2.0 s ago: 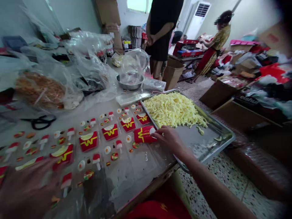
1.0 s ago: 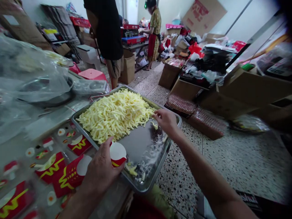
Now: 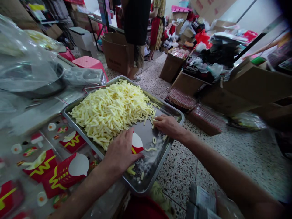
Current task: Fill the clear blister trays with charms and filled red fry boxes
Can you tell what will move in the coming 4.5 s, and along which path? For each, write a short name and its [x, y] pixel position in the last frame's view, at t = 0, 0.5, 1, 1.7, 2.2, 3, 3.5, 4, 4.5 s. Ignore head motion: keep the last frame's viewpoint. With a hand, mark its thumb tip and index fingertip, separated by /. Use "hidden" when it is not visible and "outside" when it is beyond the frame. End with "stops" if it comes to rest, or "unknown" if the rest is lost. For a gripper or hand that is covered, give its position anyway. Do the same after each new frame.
red fry box with yellow W: [136, 145] [139, 146] [138, 145] [126, 146] [125, 148] [132, 146] [139, 138] [136, 128] [127, 136]
left hand: [140, 152]/[134, 130] [140, 149]/[142, 134] [145, 150]/[144, 129] [133, 151]/[128, 129] [130, 153]/[129, 130] [135, 153]/[132, 131] [141, 138]/[136, 123] [138, 128]/[134, 109] [135, 142]/[127, 119]
right hand: [156, 126]/[156, 129] [141, 146]/[139, 150] [141, 143]/[138, 146] [159, 118]/[157, 115] [157, 117]/[156, 115] [155, 118]/[154, 118] [138, 133]/[139, 134] [135, 130]/[131, 134] [162, 136]/[161, 136]

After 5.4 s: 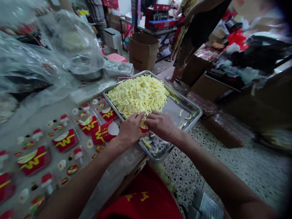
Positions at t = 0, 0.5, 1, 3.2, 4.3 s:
red fry box with yellow W: [144, 126] [91, 154] [66, 162] hidden hidden
red fry box with yellow W: hidden hidden hidden [108, 132] [127, 129]
stack of empty red fry boxes: [105, 132] hidden hidden [94, 137] hidden
left hand: [146, 131]/[144, 112] [112, 152]/[92, 132] [86, 162]/[57, 144] [75, 150]/[66, 138] [132, 136]/[128, 113]
right hand: [149, 124]/[148, 127] [91, 147]/[87, 149] [62, 155]/[61, 154] [110, 135]/[111, 137] [130, 133]/[130, 137]

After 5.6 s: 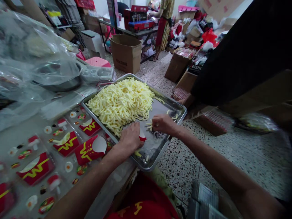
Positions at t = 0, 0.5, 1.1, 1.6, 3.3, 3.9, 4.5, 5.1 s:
red fry box with yellow W: [141, 136] [141, 133] [118, 134] [120, 131] [135, 115] [132, 119] [126, 121] [130, 123]
left hand: [141, 141]/[139, 125] [143, 138]/[144, 121] [127, 138]/[118, 117] [130, 136]/[121, 114] [140, 121]/[131, 103] [138, 123]/[128, 104] [133, 127]/[122, 108] [136, 128]/[125, 108]
right hand: [154, 126]/[154, 127] [142, 132]/[141, 131] [150, 120]/[144, 116] [159, 121]/[157, 118] [139, 115]/[137, 116] [153, 124]/[158, 125] [146, 125]/[152, 126] [147, 125]/[151, 121]

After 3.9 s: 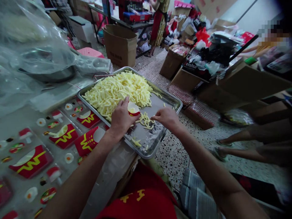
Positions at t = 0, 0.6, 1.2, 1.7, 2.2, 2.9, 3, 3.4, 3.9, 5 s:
red fry box with yellow W: [133, 111] [128, 113] [131, 114] [128, 115] [134, 118] [137, 120] [133, 119] [82, 164] hidden hidden
left hand: [139, 114]/[129, 96] [134, 118]/[124, 99] [137, 120]/[127, 100] [133, 121]/[123, 101] [138, 124]/[131, 104] [140, 126]/[134, 108] [137, 124]/[130, 107] [100, 162]/[57, 150] unknown
right hand: [152, 116]/[157, 118] [145, 117]/[151, 118] [147, 117]/[150, 114] [151, 110]/[151, 108] [150, 114]/[149, 112] [147, 115]/[146, 113] [135, 116]/[134, 117] [71, 166]/[78, 161] unknown

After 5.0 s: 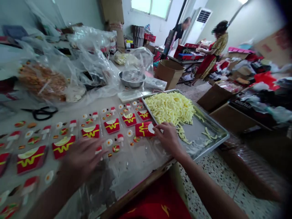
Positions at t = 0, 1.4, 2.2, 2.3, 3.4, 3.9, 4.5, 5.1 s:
red fry box with yellow W: [151, 129] [166, 126] [188, 120] [188, 118] [168, 119] [169, 127] [181, 127] [186, 121]
stack of empty red fry boxes: [144, 130] [138, 127] stops
right hand: [153, 128]/[153, 130] [187, 130]/[181, 127] [192, 121]/[189, 120] [192, 119]/[189, 121] [184, 133]/[183, 134] [181, 134]/[181, 134] [188, 123]/[182, 124] [214, 132]/[213, 132]

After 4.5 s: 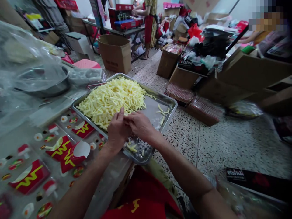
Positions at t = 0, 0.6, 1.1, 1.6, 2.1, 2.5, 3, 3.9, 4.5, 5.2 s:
red fry box with yellow W: [126, 127] [126, 119] [122, 122] [124, 127] [139, 127] [136, 122] [116, 133] outside hidden hidden
left hand: [128, 121]/[125, 108] [135, 123]/[124, 104] [131, 126]/[121, 105] [131, 132]/[124, 112] [143, 134]/[137, 114] [139, 123]/[134, 109] [126, 136]/[112, 116] outside unknown
right hand: [129, 121]/[125, 124] [162, 112]/[161, 111] [162, 119]/[163, 117] [161, 112]/[160, 107] [156, 114]/[156, 113] [139, 122]/[136, 124] [115, 131]/[111, 124] outside unknown

